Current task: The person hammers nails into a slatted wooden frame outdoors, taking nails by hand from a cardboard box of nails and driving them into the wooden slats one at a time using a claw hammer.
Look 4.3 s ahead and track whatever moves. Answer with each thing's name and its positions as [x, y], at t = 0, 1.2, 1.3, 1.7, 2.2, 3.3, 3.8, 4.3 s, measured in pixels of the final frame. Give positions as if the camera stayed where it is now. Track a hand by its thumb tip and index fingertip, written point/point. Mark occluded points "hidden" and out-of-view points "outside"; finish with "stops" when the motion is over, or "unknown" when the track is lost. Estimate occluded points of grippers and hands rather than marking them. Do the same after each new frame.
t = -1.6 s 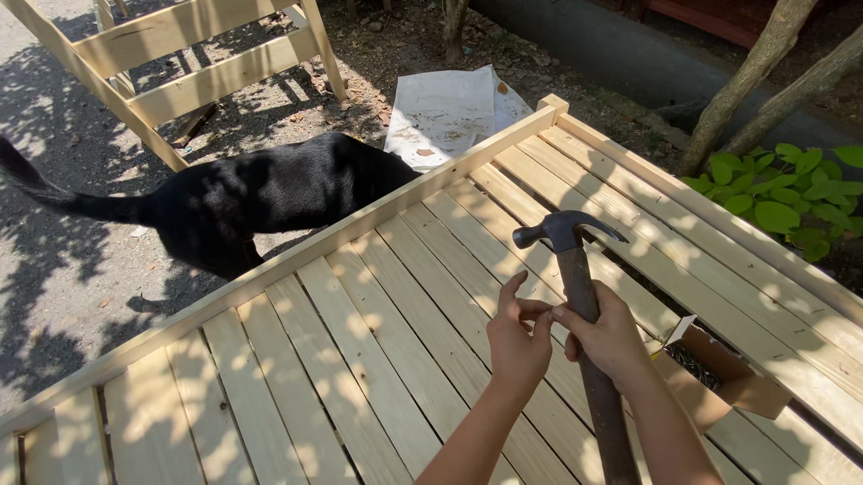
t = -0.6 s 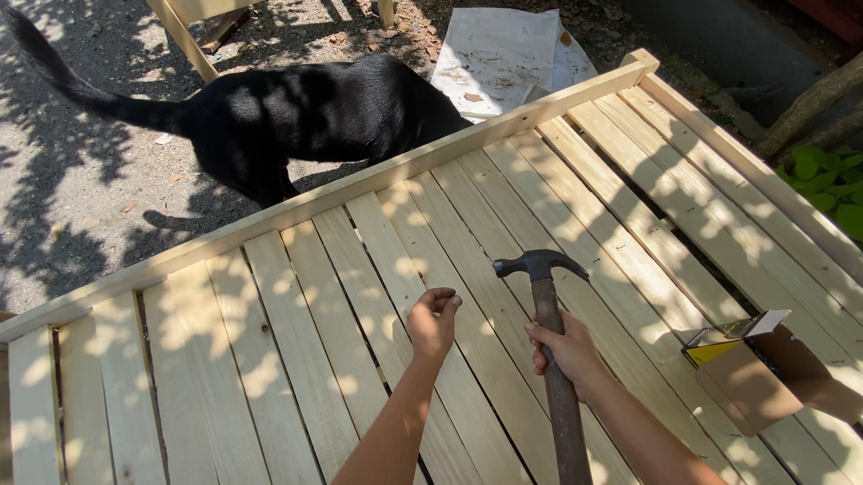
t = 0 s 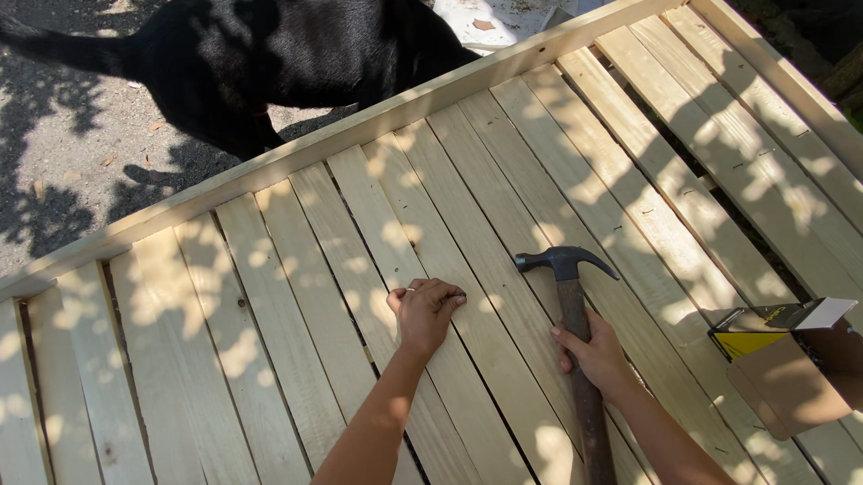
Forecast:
claw hammer with wooden handle: [578, 344] [578, 353] [579, 354] [581, 351] [589, 371] [546, 389] stops
small metal nail: [461, 299] [457, 305] [458, 304] [460, 302] [473, 307] [471, 330] stops
left hand: [462, 298]/[458, 299] [457, 303]/[455, 305] [457, 301]/[455, 304] [460, 299]/[457, 303] [471, 303]/[470, 307] [470, 325]/[467, 327] stops
right hand: [552, 330]/[560, 328] [550, 336]/[556, 331] [551, 334]/[558, 327] [557, 332]/[560, 325] [565, 330]/[568, 327] [537, 350]/[543, 348] stops

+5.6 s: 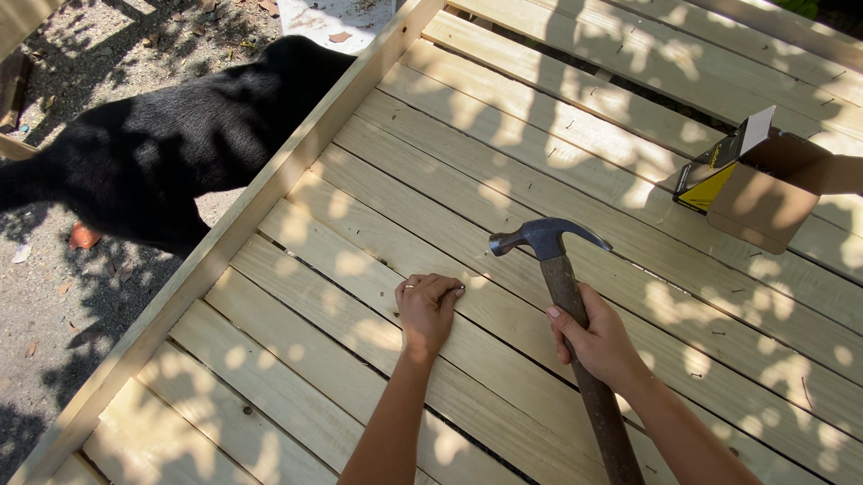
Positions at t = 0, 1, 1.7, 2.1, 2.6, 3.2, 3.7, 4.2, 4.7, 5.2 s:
claw hammer with wooden handle: [577, 334] [538, 336] [531, 330] [533, 326] [531, 316] [608, 288] [601, 280] [599, 280] [596, 291] [616, 266]
left hand: [461, 289]/[459, 287] [460, 289]/[458, 283] [435, 275]/[435, 251] [433, 274]/[435, 248] [433, 273]/[436, 248] [451, 272]/[445, 259] [447, 283]/[449, 273] [438, 280]/[465, 254] [420, 282]/[443, 255] [421, 280]/[420, 254]
right hand: [548, 308]/[555, 312] [523, 339]/[537, 325] [513, 332]/[531, 322] [510, 323]/[525, 310] [514, 317]/[528, 308] [580, 290]/[603, 280] [580, 285]/[598, 286] [571, 267]/[579, 274] [572, 289]/[580, 292] [589, 259]/[593, 264]

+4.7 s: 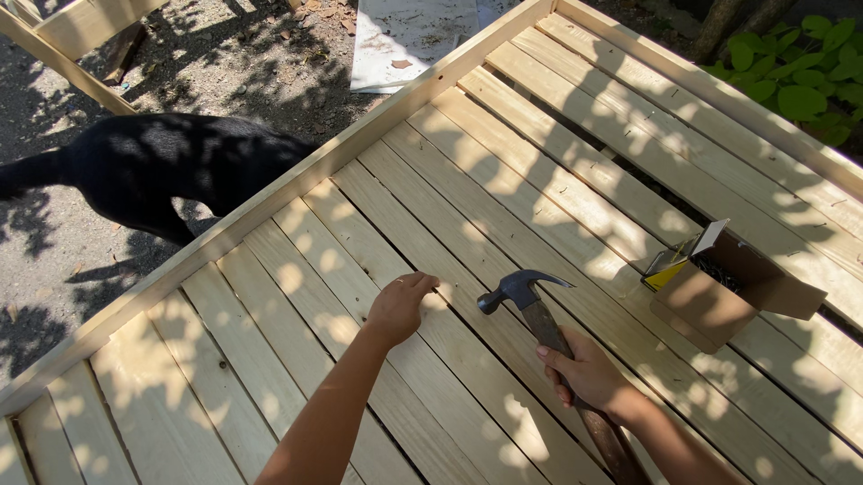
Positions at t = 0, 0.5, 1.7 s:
claw hammer with wooden handle: [561, 358] [580, 339] [610, 261]
open cardboard box of nails: [715, 287] [715, 287] [487, 246]
left hand: [405, 306]/[433, 287] [407, 304]/[413, 281] [442, 226]/[444, 255]
right hand: [539, 350]/[546, 355] [556, 326]/[560, 332] [575, 261]/[576, 243]

